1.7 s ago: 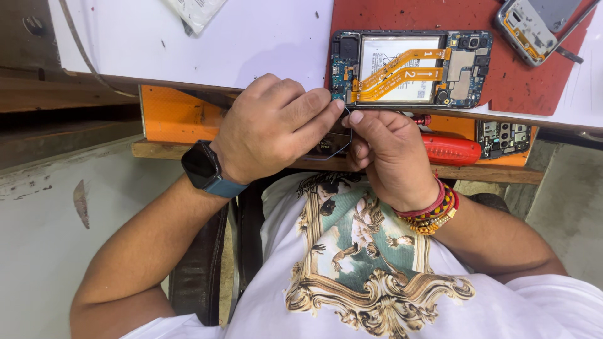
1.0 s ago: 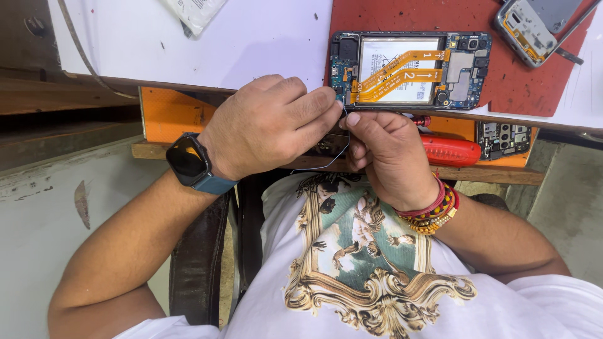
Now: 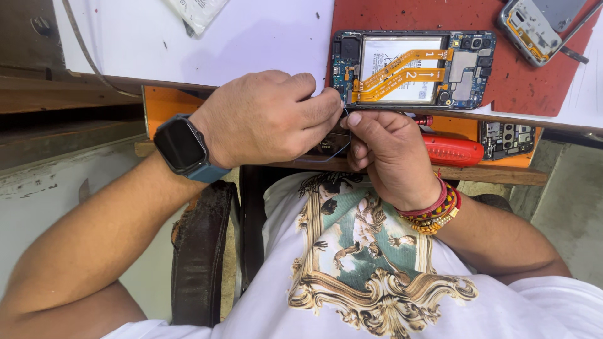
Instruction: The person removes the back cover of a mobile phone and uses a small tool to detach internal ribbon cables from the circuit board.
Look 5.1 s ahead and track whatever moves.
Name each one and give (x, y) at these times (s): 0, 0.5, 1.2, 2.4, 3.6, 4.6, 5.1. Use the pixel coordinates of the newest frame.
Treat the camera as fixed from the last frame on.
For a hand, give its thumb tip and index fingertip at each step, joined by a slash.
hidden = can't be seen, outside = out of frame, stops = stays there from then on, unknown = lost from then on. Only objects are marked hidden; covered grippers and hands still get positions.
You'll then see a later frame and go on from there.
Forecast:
thin white antenna cable: (349, 142) (348, 141) (347, 140) (351, 139) (369, 139) (343, 150) (341, 151)
left hand: (316, 124)/(319, 113) (318, 123)/(316, 114) (317, 122)/(316, 111) (315, 121)/(323, 105) (315, 122)/(335, 103) (315, 115)/(327, 102) (314, 118)/(330, 104)
right hand: (355, 118)/(349, 127) (355, 120)/(348, 127) (355, 118)/(349, 127) (359, 118)/(353, 129) (377, 120)/(363, 129) (366, 126)/(351, 105) (373, 122)/(351, 106)

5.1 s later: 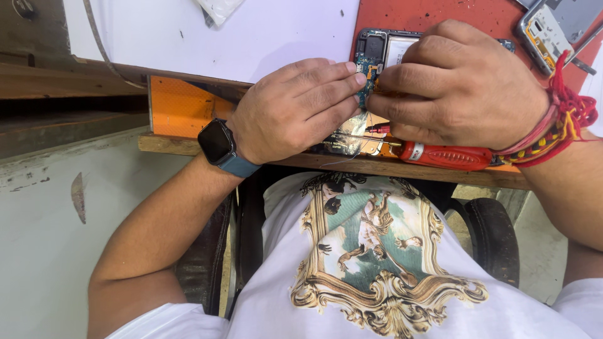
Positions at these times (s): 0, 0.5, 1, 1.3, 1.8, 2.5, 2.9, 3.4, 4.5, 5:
thin white antenna cable: (360, 146) (362, 146) (377, 134) (400, 122) (413, 111) (455, 113) hidden hidden hidden hidden
left hand: (334, 112)/(351, 98) (336, 112)/(353, 100) (334, 113)/(356, 95) (338, 112)/(364, 95) (359, 118)/(359, 102) (433, 125)/(447, 106) (448, 125)/(459, 107) (450, 122)/(448, 114) (452, 124)/(460, 112) (464, 121)/(460, 108)
right hand: (393, 117)/(372, 101) (391, 118)/(383, 101) (377, 142)/(366, 128) (414, 133)/(417, 129) (466, 120)/(477, 120) (461, 119)/(474, 110) (458, 126)/(474, 115) (490, 116)/(504, 109) (473, 120)/(481, 111) (474, 119)/(489, 106)

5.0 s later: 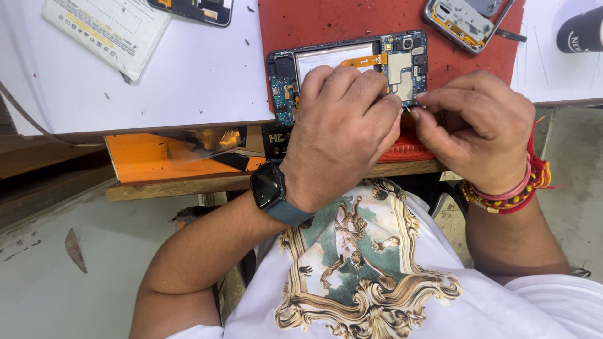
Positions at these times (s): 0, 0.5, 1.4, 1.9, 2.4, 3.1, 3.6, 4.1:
left hand: (399, 115)/(393, 104) (400, 118)/(394, 104) (401, 122)/(400, 108) (406, 121)/(398, 105) (405, 122)/(402, 110) (405, 120)/(399, 111) stops
right hand: (416, 108)/(425, 93) (410, 110)/(417, 101) (413, 108)/(419, 96) (414, 107)/(419, 95) (413, 102)/(420, 96) (421, 100)/(427, 92) (415, 108)/(419, 101) (410, 117)/(418, 104)

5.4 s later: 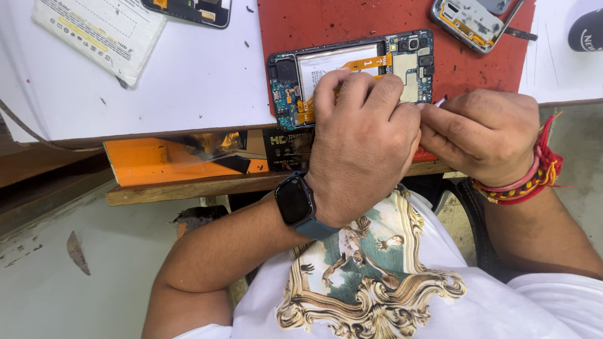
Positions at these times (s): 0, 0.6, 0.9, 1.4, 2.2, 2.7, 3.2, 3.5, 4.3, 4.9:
opened smartphone with orange ribbon cables: (351, 79) (351, 79) (351, 79) (351, 79) (351, 79) (357, 86) (386, 108) (407, 133) (372, 200) (364, 198)
left hand: (415, 121)/(404, 120) (402, 125)/(403, 112) (403, 125)/(404, 111) (402, 125)/(404, 111) (399, 126)/(406, 103) (339, 134)/(343, 54) (377, 165)/(325, 93) (405, 208)/(314, 110) (385, 194)/(381, 175) (371, 195)/(368, 174)
right hand: (418, 122)/(425, 109) (415, 122)/(423, 107) (415, 120)/(424, 107) (416, 120)/(426, 107) (425, 121)/(428, 110) (392, 152)/(387, 142) (405, 150)/(392, 125) (433, 154)/(421, 147) (409, 178)/(399, 169) (406, 198)/(396, 184)

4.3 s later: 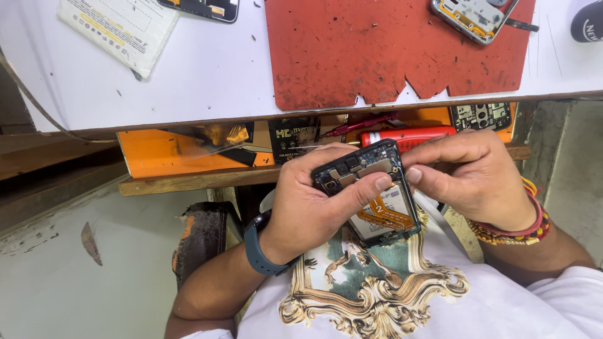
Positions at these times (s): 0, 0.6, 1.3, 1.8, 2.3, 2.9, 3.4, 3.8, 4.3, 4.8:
opened smartphone with orange ribbon cables: (373, 193) (365, 192) (384, 212) (386, 212) (388, 219) (391, 221) (394, 220) (393, 220) (396, 222) (402, 221)
left hand: (384, 185)/(381, 166) (370, 185)/(368, 166) (366, 218)/(374, 202) (365, 209)/(370, 203) (369, 219)/(365, 213) (372, 225)/(370, 217) (381, 223)/(387, 215) (379, 224)/(385, 214) (387, 225)/(388, 218) (386, 225)/(386, 216)
right hand: (412, 173)/(402, 164) (410, 194)/(399, 180) (411, 219)/(396, 205) (407, 225)/(391, 207) (421, 213)/(412, 201) (422, 217)/(412, 210) (416, 221)/(413, 211) (407, 222)/(407, 210) (418, 223)/(412, 213) (442, 222)/(431, 209)

